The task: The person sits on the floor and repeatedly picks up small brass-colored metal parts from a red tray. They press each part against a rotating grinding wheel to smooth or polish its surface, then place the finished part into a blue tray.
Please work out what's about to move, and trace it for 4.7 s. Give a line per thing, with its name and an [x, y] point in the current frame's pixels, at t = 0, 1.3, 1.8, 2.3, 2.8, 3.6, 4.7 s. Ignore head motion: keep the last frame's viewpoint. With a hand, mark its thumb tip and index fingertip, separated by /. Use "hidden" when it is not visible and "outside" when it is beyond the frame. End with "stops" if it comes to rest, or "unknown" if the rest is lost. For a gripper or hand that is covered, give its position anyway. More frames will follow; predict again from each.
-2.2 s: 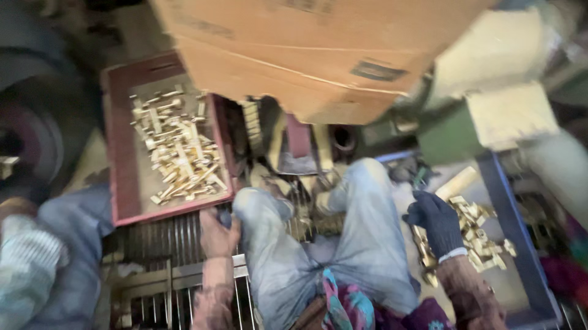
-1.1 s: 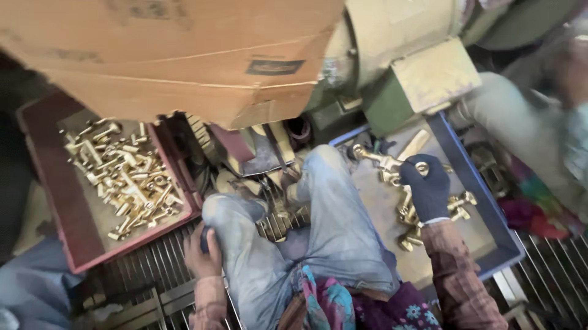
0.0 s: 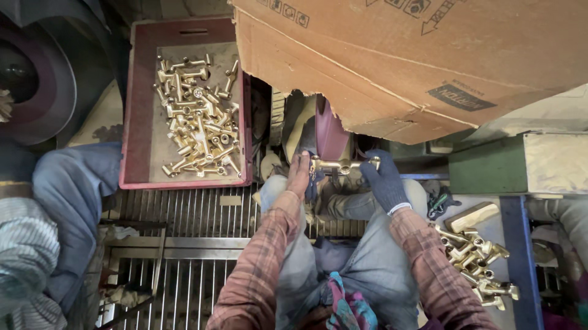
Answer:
brass faucet body: [344, 166] [342, 164] [345, 175] [349, 167] [340, 162] [321, 175] [314, 163]
dark blue cloth pad: [311, 182] [317, 183] [314, 195] [316, 180] [316, 179] [282, 185] [283, 176]
left hand: [305, 152]/[310, 156] [312, 160]/[320, 164] [309, 169]/[318, 175] [309, 155]/[311, 157] [308, 154]/[315, 162] [286, 166]/[283, 161] [280, 151]/[281, 155]
right hand: [364, 165]/[368, 154] [366, 156]/[361, 163] [372, 171]/[372, 176] [370, 169]/[375, 157] [362, 157]/[359, 161] [353, 180]/[355, 160] [345, 162]/[344, 153]

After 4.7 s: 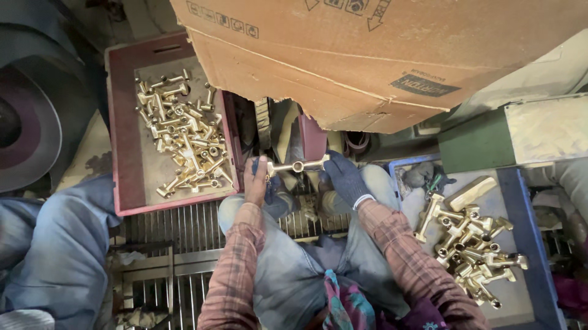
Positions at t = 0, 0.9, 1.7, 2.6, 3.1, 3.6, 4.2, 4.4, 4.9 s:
brass faucet body: [298, 166] [296, 164] [301, 179] [301, 174] [330, 178] [328, 162] stops
dark blue cloth pad: [269, 183] [268, 187] [261, 189] [271, 197] [295, 193] [301, 181] [306, 182] stops
left hand: [263, 159]/[265, 162] [264, 162]/[268, 167] [269, 179]/[265, 174] [271, 173]/[275, 169] [288, 167]/[296, 170] [289, 154]/[292, 155] [291, 155]/[297, 158] [295, 156]/[301, 162] [300, 162]/[309, 167]
right hand: [327, 161]/[325, 152] [330, 153]/[324, 159] [338, 176]/[331, 164] [331, 164]/[332, 167] [351, 175]/[351, 166] [348, 159]/[350, 150] [347, 152]/[348, 157] stops

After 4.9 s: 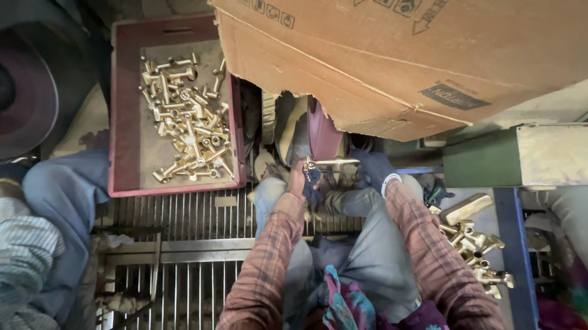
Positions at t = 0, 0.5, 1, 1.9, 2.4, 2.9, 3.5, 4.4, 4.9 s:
brass faucet body: [334, 162] [343, 173] [336, 161] [340, 177] [309, 167] [303, 164] [304, 162] [309, 175] [304, 163]
dark blue cloth pad: [311, 182] [306, 188] [309, 177] [301, 188] [271, 176] [272, 179] [274, 182] [268, 186] [272, 179]
left hand: [305, 158]/[313, 164] [298, 163]/[299, 165] [300, 151]/[303, 153] [306, 177]/[302, 168] [273, 163]/[273, 159] [267, 153]/[271, 155] [268, 156]/[270, 154] [267, 171]/[271, 169] [272, 152]/[276, 149]
right hand: [354, 149]/[356, 162] [367, 177]/[373, 161] [357, 157]/[358, 153] [374, 171]/[365, 170] [341, 169]/[342, 153] [334, 166]/[331, 156] [340, 156]/[332, 156] [347, 180]/[342, 165] [339, 164]/[331, 155]

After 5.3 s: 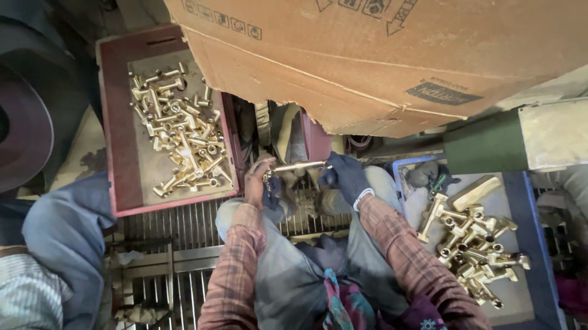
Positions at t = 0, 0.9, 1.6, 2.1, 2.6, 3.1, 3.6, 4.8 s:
brass faucet body: [299, 166] [341, 226] [341, 194] [332, 166] [327, 165] [333, 168] stops
dark blue cloth pad: [270, 190] [254, 255] [297, 202] [305, 187] [309, 185] [311, 190] [304, 184] [299, 184]
left hand: [267, 164]/[273, 160] [269, 248]/[254, 247] [298, 183]/[304, 178] [294, 160]/[300, 160] [297, 160]/[302, 163] [300, 169]/[306, 172] [295, 161]/[299, 160] [289, 163]/[292, 159]
right hand: [331, 155]/[328, 168] [341, 265]/[329, 252] [363, 200]/[365, 179] [352, 162]/[352, 154] [350, 154]/[351, 163] [355, 159]/[357, 169] [353, 167]/[357, 154] [355, 169]/[361, 154]

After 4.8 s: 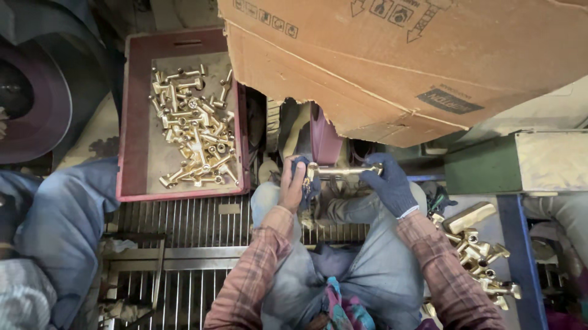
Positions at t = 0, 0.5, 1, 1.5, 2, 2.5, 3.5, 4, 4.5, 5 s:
brass faucet body: [343, 171] [336, 167] [329, 192] [309, 172] [307, 169] [310, 174] [309, 165] [310, 171] [315, 172] [314, 163]
dark blue cloth pad: [308, 183] [309, 184] [291, 200] [278, 184] [280, 187] [278, 192] [279, 183] [280, 189] [280, 181] [285, 180]
left hand: [301, 163]/[304, 159] [302, 158]/[311, 166] [302, 196]/[294, 182] [277, 164]/[280, 162] [276, 157]/[280, 164] [276, 162]/[278, 164] [282, 159]/[285, 158] [279, 162]/[284, 167] [284, 167]/[283, 159] [287, 159]/[290, 155]
right hand: [364, 173]/[370, 160] [354, 157]/[358, 166] [367, 194]/[357, 183] [341, 171]/[336, 161] [343, 165]/[338, 169] [346, 173]/[341, 178] [341, 160]/[335, 163] [341, 159]/[339, 178] [343, 177]/[340, 161] [343, 156]/[341, 165]

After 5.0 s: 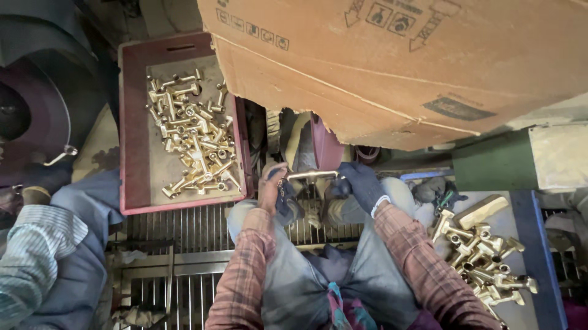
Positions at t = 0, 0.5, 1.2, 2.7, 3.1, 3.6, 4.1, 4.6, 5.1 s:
brass faucet body: [311, 174] [320, 200] [340, 180] [343, 183] [338, 173] [339, 177] [315, 193] [308, 179] [307, 176]
dark blue cloth pad: [283, 192] [286, 219] [309, 193] [307, 196] [311, 193] [310, 193] [275, 199] stops
left hand: [284, 170]/[287, 165] [287, 191]/[291, 195] [299, 169]/[303, 174] [297, 175]/[300, 177] [299, 163]/[307, 166] [306, 169]/[314, 179] [286, 191]/[281, 182] [272, 172]/[273, 171] [274, 170]/[278, 172]
right hand: [341, 167]/[339, 176] [342, 197]/[341, 188] [360, 179]/[360, 168] [365, 186]/[367, 172] [358, 170]/[356, 166] [360, 166]/[361, 184] [352, 193]/[347, 174] [341, 178]/[336, 170] [342, 172]/[337, 180]

